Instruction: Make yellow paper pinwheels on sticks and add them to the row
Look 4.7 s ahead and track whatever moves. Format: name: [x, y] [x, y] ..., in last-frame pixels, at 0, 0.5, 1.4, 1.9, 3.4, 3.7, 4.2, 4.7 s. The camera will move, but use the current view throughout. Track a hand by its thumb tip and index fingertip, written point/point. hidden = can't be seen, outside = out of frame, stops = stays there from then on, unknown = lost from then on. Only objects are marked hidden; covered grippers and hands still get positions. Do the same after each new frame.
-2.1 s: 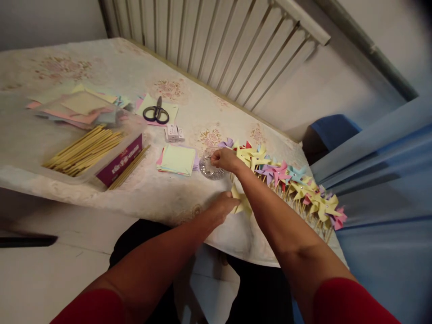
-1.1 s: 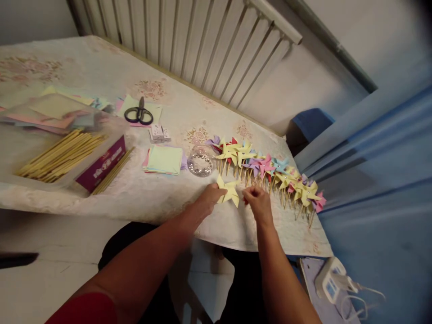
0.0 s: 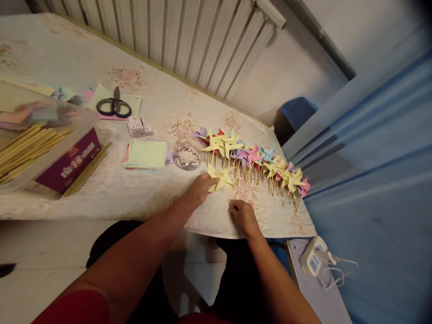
small metal thumbtack: hidden hidden hidden [242, 203] [223, 185] hidden hidden hidden
right hand: [232, 209]/[230, 212] [233, 209]/[230, 210] [235, 210]/[231, 211] [237, 203]/[236, 205] [225, 185]/[224, 188] stops

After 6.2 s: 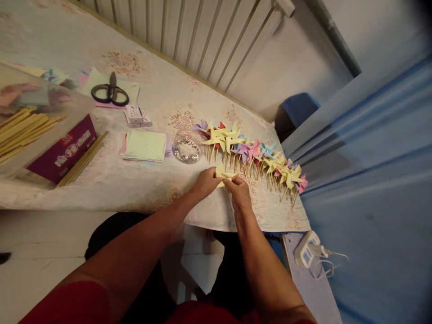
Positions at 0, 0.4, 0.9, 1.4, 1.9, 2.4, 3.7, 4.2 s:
yellow paper pinwheel: [223, 177] [221, 176] [222, 177] [222, 177] [223, 178] [222, 179] [211, 185] [187, 195]
left hand: [220, 179]/[222, 177] [222, 180]/[223, 174] [222, 180]/[223, 176] [223, 181]/[223, 178] [224, 182]/[223, 178] [223, 184]/[226, 179] [214, 186]/[212, 182] [192, 199]/[188, 191]
right hand: [224, 179]/[227, 183] [223, 179]/[226, 182] [223, 179]/[224, 180] [223, 181]/[223, 181] [223, 181]/[223, 179] [223, 181]/[226, 184] [236, 191]/[232, 192] [235, 195]/[231, 194]

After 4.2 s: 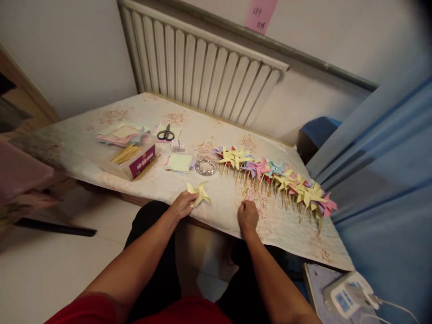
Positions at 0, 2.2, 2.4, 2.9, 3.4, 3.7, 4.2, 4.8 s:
yellow paper pinwheel: [199, 193] [161, 210] [160, 211] [159, 209] [163, 208] [164, 207] [176, 206] [191, 207]
thin wooden stick: hidden hidden hidden [148, 169] [153, 169] [170, 175] [227, 202] [226, 199]
left hand: [202, 196]/[201, 191] [161, 210]/[163, 208] [159, 211]/[159, 209] [157, 209]/[156, 211] [162, 209]/[162, 209] [162, 207]/[168, 207] [178, 208]/[180, 201] [196, 209]/[194, 203]
right hand: [244, 205]/[241, 204] [178, 182]/[175, 183] [164, 165]/[162, 166] [160, 160]/[161, 161] [166, 159]/[167, 159] [191, 175]/[189, 175] [243, 213]/[241, 211] [235, 211]/[230, 208]

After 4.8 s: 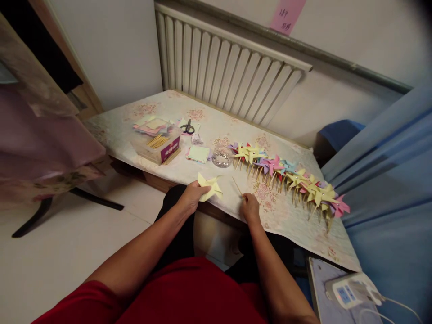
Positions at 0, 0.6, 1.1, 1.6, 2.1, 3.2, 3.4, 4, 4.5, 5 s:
yellow paper pinwheel: [211, 187] [223, 197] [230, 204] [230, 205] [227, 202] [223, 196] [223, 197] [225, 197] [234, 206] [235, 211]
thin wooden stick: [238, 188] [247, 196] [249, 203] [247, 204] [248, 204] [237, 215] [235, 216] [235, 218] [240, 217] [252, 215]
left hand: [215, 189]/[212, 185] [226, 200]/[225, 193] [234, 208]/[232, 201] [234, 209]/[232, 203] [231, 206]/[229, 199] [229, 200]/[227, 191] [229, 200]/[227, 192] [230, 200]/[227, 192] [239, 207]/[236, 199] [239, 213]/[236, 207]
right hand: [246, 200]/[241, 197] [263, 203]/[257, 200] [263, 207]/[255, 205] [262, 206]/[254, 206] [262, 208]/[257, 208] [240, 227]/[239, 227] [238, 228]/[236, 229] [238, 233]/[238, 233] [239, 221]/[239, 221] [236, 215]/[238, 216]

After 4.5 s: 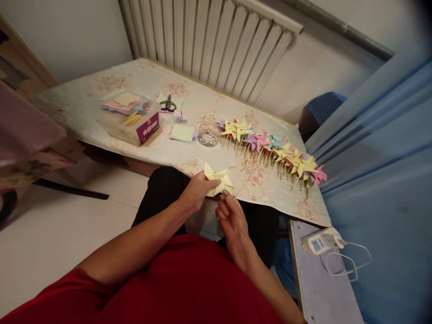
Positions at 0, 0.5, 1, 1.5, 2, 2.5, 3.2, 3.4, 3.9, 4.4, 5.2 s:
yellow paper pinwheel: [219, 181] [221, 187] [221, 188] [218, 192] [216, 189] [210, 180] [212, 182] stops
thin wooden stick: [226, 192] [238, 189] [241, 185] [236, 178] [235, 178] [228, 200] [227, 201] [226, 200] [224, 201] [223, 202] [237, 190]
left hand: [224, 182]/[222, 175] [225, 187]/[222, 182] [224, 190]/[218, 187] [218, 193]/[216, 188] [217, 192]/[217, 187] [211, 182]/[210, 178] [214, 185]/[214, 178] stops
right hand: [225, 195]/[225, 195] [222, 190]/[224, 191] [223, 189]/[223, 192] [218, 190]/[223, 195] [220, 190]/[222, 192] [233, 213]/[228, 207] [229, 208]/[224, 205] [228, 207]/[223, 205] [227, 208]/[222, 206] [225, 210]/[221, 209] [254, 189]/[248, 188]

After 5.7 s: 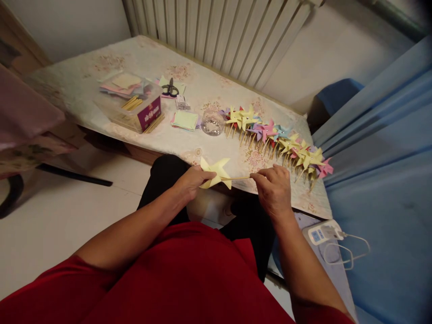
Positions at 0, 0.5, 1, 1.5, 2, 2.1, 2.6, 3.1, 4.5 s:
yellow paper pinwheel: [217, 173] [219, 176] [220, 176] [217, 175] [209, 173] [208, 173] [209, 173] [218, 172] [234, 150]
thin wooden stick: [238, 178] [237, 180] [236, 182] [239, 181] [241, 170] [239, 167] [235, 162] [235, 161] hidden
left hand: [218, 176]/[219, 171] [222, 180]/[222, 175] [222, 180]/[223, 175] [219, 178]/[219, 174] [212, 176]/[210, 175] [211, 176]/[209, 175] [211, 176]/[211, 174] [220, 174]/[220, 173] [234, 151]/[234, 152]
right hand: [257, 176]/[248, 176] [252, 177]/[243, 177] [251, 179]/[242, 179] [256, 180]/[249, 179] [250, 174]/[246, 175] [248, 171]/[244, 172] [245, 166]/[241, 167] stops

